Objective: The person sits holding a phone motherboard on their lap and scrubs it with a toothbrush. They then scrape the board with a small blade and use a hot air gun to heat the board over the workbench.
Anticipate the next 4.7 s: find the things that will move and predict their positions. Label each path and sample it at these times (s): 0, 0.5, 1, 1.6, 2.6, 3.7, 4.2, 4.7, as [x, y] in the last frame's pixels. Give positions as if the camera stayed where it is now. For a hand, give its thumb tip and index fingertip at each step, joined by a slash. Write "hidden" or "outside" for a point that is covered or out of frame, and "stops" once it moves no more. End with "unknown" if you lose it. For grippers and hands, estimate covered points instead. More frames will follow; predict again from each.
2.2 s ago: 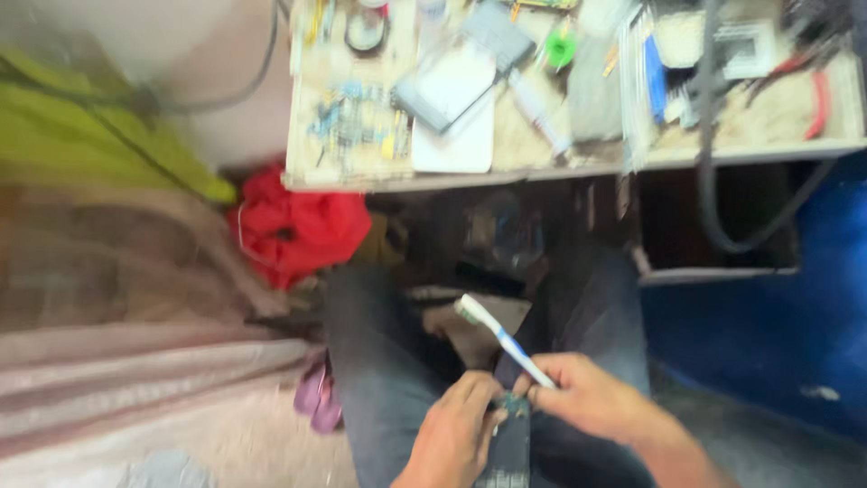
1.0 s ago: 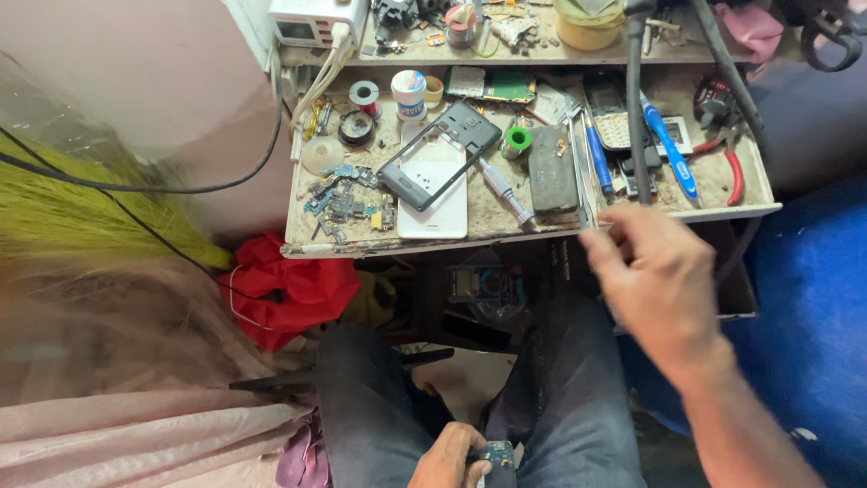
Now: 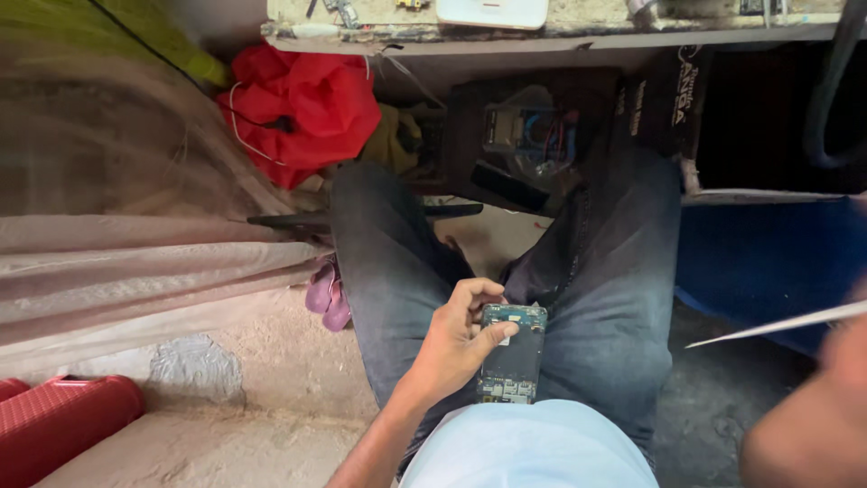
opened black phone body: [511, 355] [510, 333] [496, 322] [489, 299] [458, 241] [503, 209] [491, 190] [489, 159]
small green circuit board: [513, 316] [540, 309] [528, 318] [528, 291] [498, 233] [541, 200] [529, 181] [531, 148]
thin metal blade tool: [786, 324] [614, 366] [624, 320] [632, 298] [597, 223] [649, 183] [629, 151] [630, 110]
left hand: [512, 325]/[501, 291] [531, 307]/[534, 264] [542, 357]/[525, 273] [535, 331]/[515, 234] [503, 269]/[490, 181] [551, 240]/[532, 155] [537, 222]/[520, 135] [536, 189]/[522, 101]
right hand: [847, 214]/[831, 199] [600, 330]/[578, 311] [582, 329]/[574, 314] [578, 309]/[577, 294] [537, 242]/[539, 232] [589, 204]/[587, 194] [568, 173]/[568, 163] [563, 134]/[565, 127]

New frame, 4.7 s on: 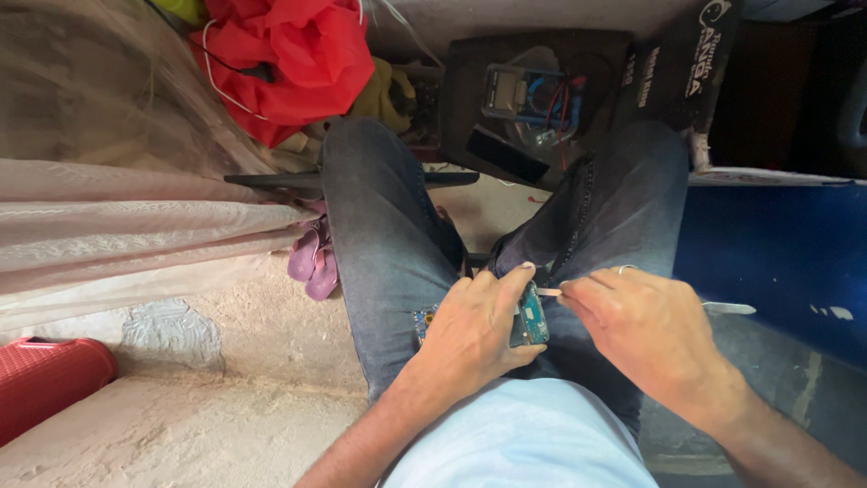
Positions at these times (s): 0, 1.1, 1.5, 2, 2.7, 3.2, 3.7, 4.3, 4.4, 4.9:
opened black phone body: [485, 320] [498, 284] [499, 280] [497, 281] [503, 279] [508, 267] [504, 252] [487, 251] [493, 253] [499, 259]
small green circuit board: [532, 314] [539, 276] [538, 273] [536, 274] [540, 272] [536, 261] [526, 248] [512, 247] [516, 249] [524, 257]
thin metal blade tool: [646, 301] [632, 248] [643, 261] [619, 259] [607, 262] [605, 249] [588, 243] [571, 236] [571, 239] [575, 242]
left hand: [535, 354]/[526, 265] [540, 309]/[527, 220] [539, 304]/[517, 217] [536, 300]/[531, 227] [537, 291]/[543, 231] [540, 284]/[525, 223] [530, 272]/[514, 214] [515, 269]/[511, 217] [519, 270]/[512, 218] [525, 276]/[525, 244]
right hand: [570, 307]/[572, 298] [566, 265]/[567, 255] [571, 268]/[578, 260] [569, 269]/[563, 260] [568, 267]/[561, 259] [562, 257]/[561, 249] [544, 252]/[548, 244] [532, 248]/[532, 241] [532, 248]/[534, 241] [540, 255]/[539, 249]

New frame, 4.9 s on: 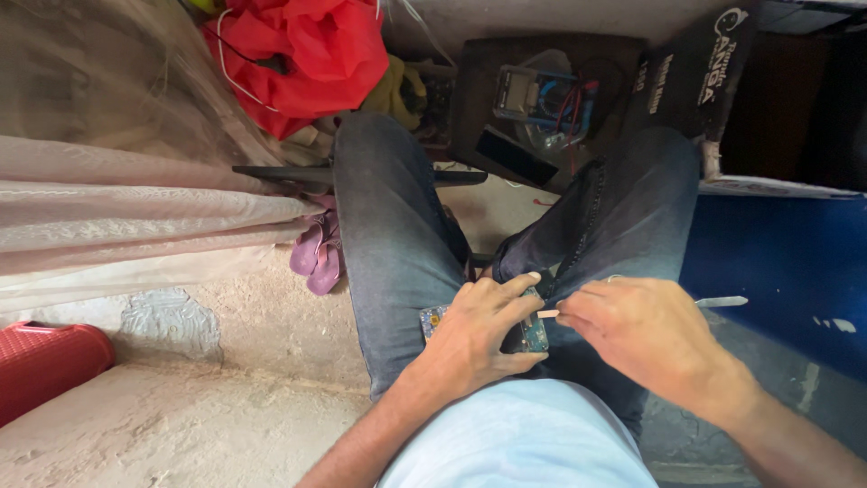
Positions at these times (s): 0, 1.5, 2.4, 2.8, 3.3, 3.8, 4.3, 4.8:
opened black phone body: [485, 325] [522, 236] [532, 151] [526, 166] [516, 180] [512, 185] [504, 182] [530, 160]
small green circuit board: [534, 325] [554, 232] [562, 144] [556, 160] [547, 175] [542, 183] [534, 182] [552, 161]
thin metal blade tool: [642, 308] [623, 224] [639, 150] [635, 168] [626, 178] [616, 182] [605, 176] [621, 141]
left hand: [535, 361]/[538, 302] [554, 245]/[558, 213] [562, 164]/[567, 109] [557, 180]/[562, 123] [548, 194]/[553, 140] [543, 199]/[550, 149] [536, 196]/[541, 168] [557, 172]/[559, 147]
right hand: [567, 326]/[565, 313] [580, 233]/[583, 229] [585, 153]/[589, 146] [578, 172]/[583, 161] [569, 188]/[573, 177] [562, 193]/[568, 182] [555, 188]/[558, 175] [575, 160]/[575, 146]

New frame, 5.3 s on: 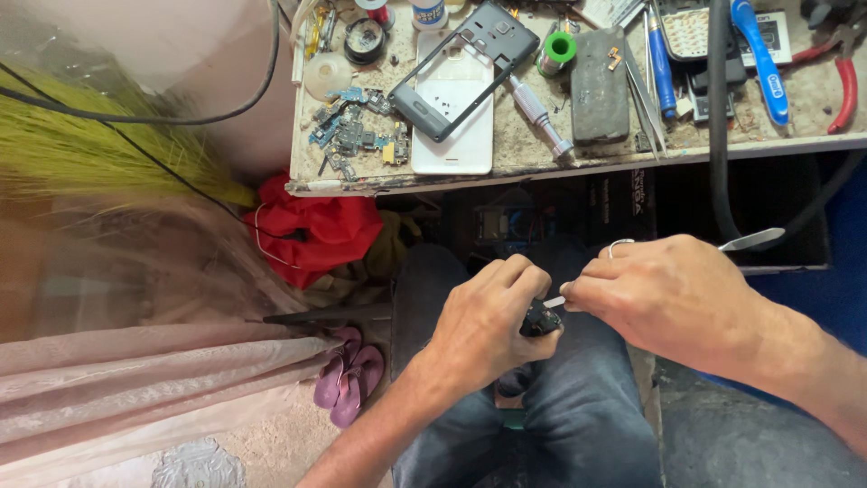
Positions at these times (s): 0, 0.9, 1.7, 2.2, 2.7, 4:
opened black phone body: [501, 323] [463, 334] [438, 356] [453, 358] [430, 222] [449, 111]
small green circuit board: [540, 317] [499, 326] [466, 324] [464, 336] [460, 196] [477, 83]
thin metal blade tool: [664, 267] [609, 278] [571, 300] [553, 333] [580, 218] [608, 92]
left hand: [549, 325]/[540, 289] [508, 335]/[497, 300] [493, 358]/[453, 256] [492, 358]/[437, 303] [480, 243]/[417, 152] [499, 135]/[450, 30]
right hand: [595, 312]/[571, 299] [532, 321]/[529, 300] [499, 330]/[500, 312] [499, 346]/[496, 332] [508, 225]/[503, 202] [526, 95]/[520, 75]

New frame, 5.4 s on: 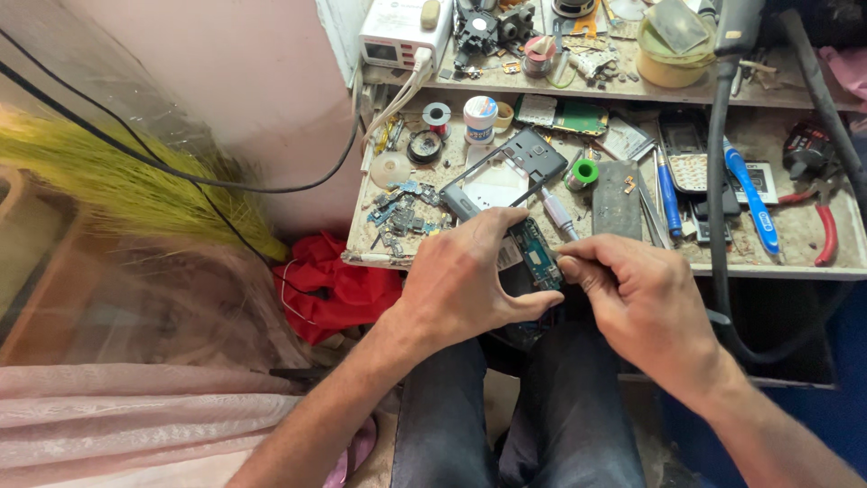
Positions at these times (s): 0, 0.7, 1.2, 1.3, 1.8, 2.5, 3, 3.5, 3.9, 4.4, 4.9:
opened black phone body: [515, 271] [519, 262] [518, 259] [518, 259] [523, 256] [528, 243] [525, 260] [544, 244] [641, 138] [676, 129] [709, 99]
small green circuit board: [536, 253] [540, 247] [539, 246] [540, 246] [545, 241] [548, 225] [590, 209] [707, 197] [783, 241] [781, 243] [765, 244]
thin metal blade tool: [643, 289] [653, 279] [641, 263] [644, 268] [644, 268] [610, 249] [661, 252] [741, 253] [804, 296] [811, 299] [795, 298]
dark grey phone frame: [503, 175] [503, 175] [503, 175] [503, 175] [503, 175] [503, 175] [503, 175] [503, 175] [503, 175] [503, 175] [525, 133]
left hand: [552, 302]/[517, 213] [556, 291]/[520, 203] [554, 288]/[519, 202] [556, 288]/[520, 200] [564, 290]/[532, 206] [557, 275]/[521, 190] [537, 235]/[522, 187] [538, 212]/[532, 170] [621, 113]/[591, 69] [649, 103]/[625, 71] [520, 177]/[492, 103]
right hand: [568, 267]/[567, 252] [570, 257]/[572, 241] [566, 250]/[566, 235] [568, 250]/[568, 235] [569, 247]/[570, 232] [565, 248]/[571, 244] [615, 216]/[608, 223] [731, 210]/[724, 218] [803, 253]/[780, 260] [805, 258]/[786, 265] [789, 259]/[770, 269]

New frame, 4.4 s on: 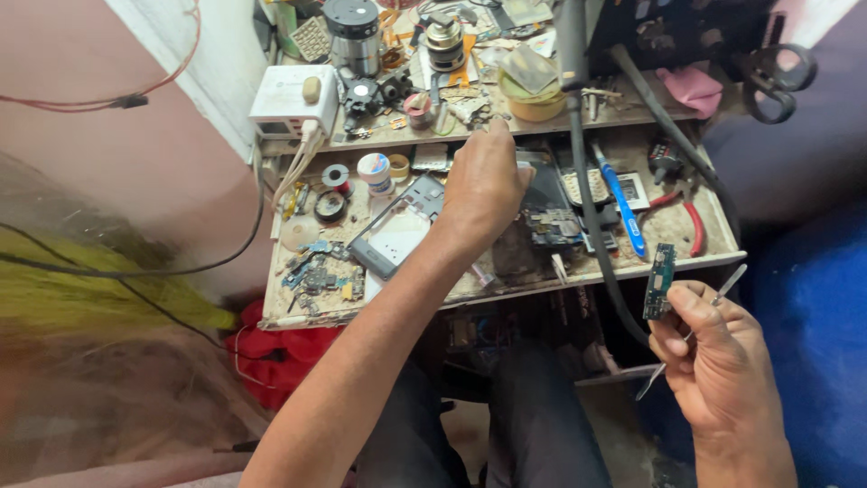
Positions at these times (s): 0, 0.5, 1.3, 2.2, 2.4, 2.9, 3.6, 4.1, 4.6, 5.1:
small green circuit board: [660, 282] [650, 282] [653, 288] [647, 286] [645, 286] [647, 294] [609, 314] [572, 317] [550, 313] [482, 306]
thin metal blade tool: [692, 331] [683, 329] [687, 334] [681, 326] [679, 325] [685, 324] [655, 344] [619, 345] [601, 342] [588, 306]
dark grey phone frame: [402, 225] [419, 218] [416, 233] [396, 197] [328, 110] [310, 77] [320, 81] stops
white phone back cover: [393, 258] [393, 258] [417, 256] [394, 209] [325, 121] [310, 86] [319, 89] stops
left hand: [527, 170]/[500, 146] [423, 257]/[384, 195] [455, 274]/[371, 200] [425, 244]/[321, 149] [378, 156]/[245, 55] [354, 100]/[259, 42] [378, 128]/[319, 84] [440, 267]/[429, 255] [444, 275]/[430, 248] [484, 321]/[489, 320]
right hand: [679, 294]/[668, 301] [671, 294]/[660, 304] [673, 298]/[662, 305] [666, 296]/[655, 299] [664, 297]/[653, 307] [667, 305]/[653, 312] [628, 319]/[620, 322] [591, 322]/[586, 328] [569, 319]/[567, 325] [556, 296]/[552, 296]

